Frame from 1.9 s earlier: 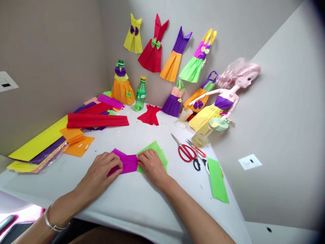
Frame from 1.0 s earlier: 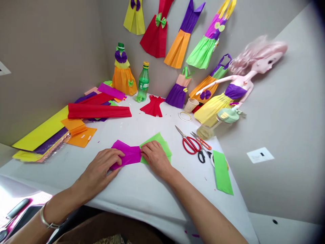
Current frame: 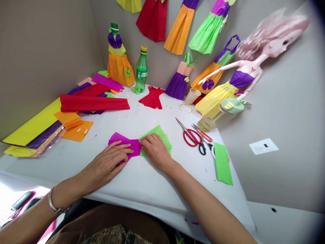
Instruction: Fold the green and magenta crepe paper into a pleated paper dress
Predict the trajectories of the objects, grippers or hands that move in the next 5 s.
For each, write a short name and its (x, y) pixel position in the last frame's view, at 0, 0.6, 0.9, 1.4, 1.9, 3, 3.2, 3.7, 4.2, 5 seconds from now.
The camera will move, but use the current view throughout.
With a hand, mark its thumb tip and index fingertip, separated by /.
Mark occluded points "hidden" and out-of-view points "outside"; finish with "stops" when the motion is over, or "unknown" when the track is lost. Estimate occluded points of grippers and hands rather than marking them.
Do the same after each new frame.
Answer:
left hand: (124, 161)/(131, 161) (125, 163)/(131, 161) (124, 164)/(130, 163) (115, 164)/(122, 158) (112, 160)/(113, 160) (106, 168)/(106, 160) (116, 162)/(118, 151) (121, 164)/(127, 162) (106, 173)/(117, 168) (106, 170)/(115, 163)

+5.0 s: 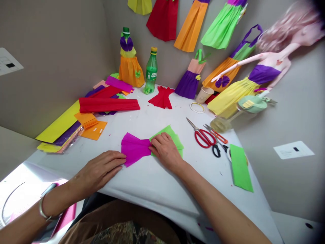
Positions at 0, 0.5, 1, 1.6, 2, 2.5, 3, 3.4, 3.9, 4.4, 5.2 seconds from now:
left hand: (120, 168)/(127, 161) (123, 162)/(126, 160) (120, 164)/(122, 165) (119, 165)/(125, 158) (121, 161)/(123, 162) (119, 161)/(122, 158) (138, 187)/(145, 151) (126, 196)/(136, 159) (120, 191)/(123, 154) (119, 200)/(124, 162) (120, 199)/(120, 165)

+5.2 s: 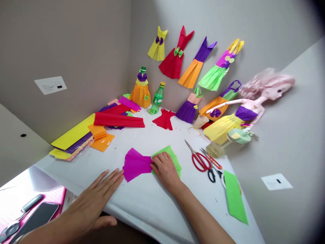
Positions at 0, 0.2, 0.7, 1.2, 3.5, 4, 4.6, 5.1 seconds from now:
green and magenta crepe paper dress: (151, 163) (151, 164) (151, 164) (151, 164) (156, 153) stops
thin white tape roll: (223, 180) (223, 180) (223, 180) (223, 180) hidden (233, 172) (181, 143) (171, 137)
folded green crepe paper strip: (235, 197) (235, 197) (235, 197) (235, 197) (244, 193) (236, 184) stops
left hand: (117, 217)/(124, 178) (124, 196)/(130, 168) (142, 188)/(144, 157) (128, 166)/(131, 153) unknown
right hand: (151, 163)/(152, 165) (151, 163)/(152, 166) (151, 163)/(152, 165) (152, 162)/(152, 165) (232, 185)/(227, 181) (245, 170)/(237, 177) (192, 144)/(189, 143) (179, 139)/(178, 141)

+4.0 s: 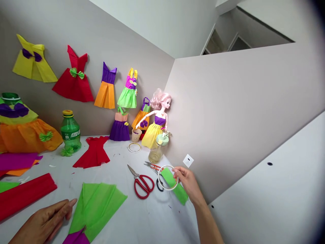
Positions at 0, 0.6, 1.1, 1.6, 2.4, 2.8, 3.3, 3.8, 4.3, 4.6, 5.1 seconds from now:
thin white tape roll: (168, 178) (114, 190) (100, 189) (97, 193) (101, 213) (72, 204) (82, 200) (73, 203) (73, 209) (73, 211) (78, 195)
red-handled scissors: (141, 182) (141, 182) (141, 182) (141, 182) (141, 182) (138, 182) (139, 173) (131, 188) (124, 201) (126, 202) (133, 203)
right hand: (173, 169)/(172, 176) (127, 182)/(127, 176) (111, 184)/(114, 180) (110, 189)/(112, 184) (102, 193)/(93, 202) (143, 188)/(140, 183) (137, 182)/(134, 165) (131, 204)/(119, 183) (117, 226)/(111, 195) (118, 222)/(112, 199) (122, 226)/(116, 190)

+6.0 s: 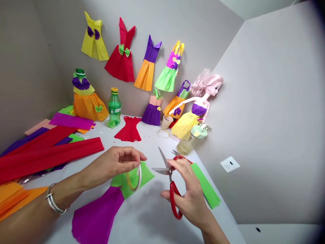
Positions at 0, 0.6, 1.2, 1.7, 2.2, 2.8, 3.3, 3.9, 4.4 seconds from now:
thin white tape roll: (134, 175) (137, 169) (168, 188) stops
red-handled scissors: (172, 178) (167, 165) stops
small white piece of tape: hidden hidden (132, 176) (123, 178) (131, 175) (126, 185) (121, 185) (121, 185) (118, 187)
left hand: (141, 163)/(137, 167) (139, 155)/(135, 158) (134, 168)/(128, 174) (124, 173)/(120, 179) (116, 175)/(116, 176) (116, 188)/(116, 188) (113, 184)/(113, 188) stops
right hand: (159, 191)/(165, 164) (160, 172)/(158, 161) (167, 194)/(166, 198) (120, 181)/(124, 185) (135, 176)/(135, 182) (131, 183)/(130, 187) (128, 184)/(127, 189) (123, 183)/(124, 189) (122, 186)/(125, 193)

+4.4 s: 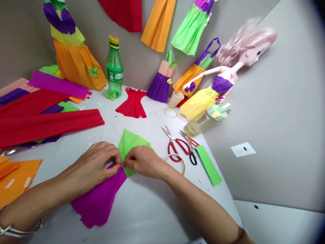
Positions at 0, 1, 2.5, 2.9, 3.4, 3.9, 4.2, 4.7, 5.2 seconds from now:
left hand: (117, 163)/(116, 167) (115, 163)/(116, 169) (112, 166)/(117, 171) (122, 165)/(122, 165) (123, 165)/(126, 168) stops
right hand: (127, 163)/(130, 171) (127, 161)/(132, 169) (131, 174)/(129, 174) (134, 173)/(133, 172) (136, 171)/(136, 173) (136, 171)/(136, 175) (136, 171)/(137, 176) (135, 171)/(137, 176) (138, 170)/(139, 176)

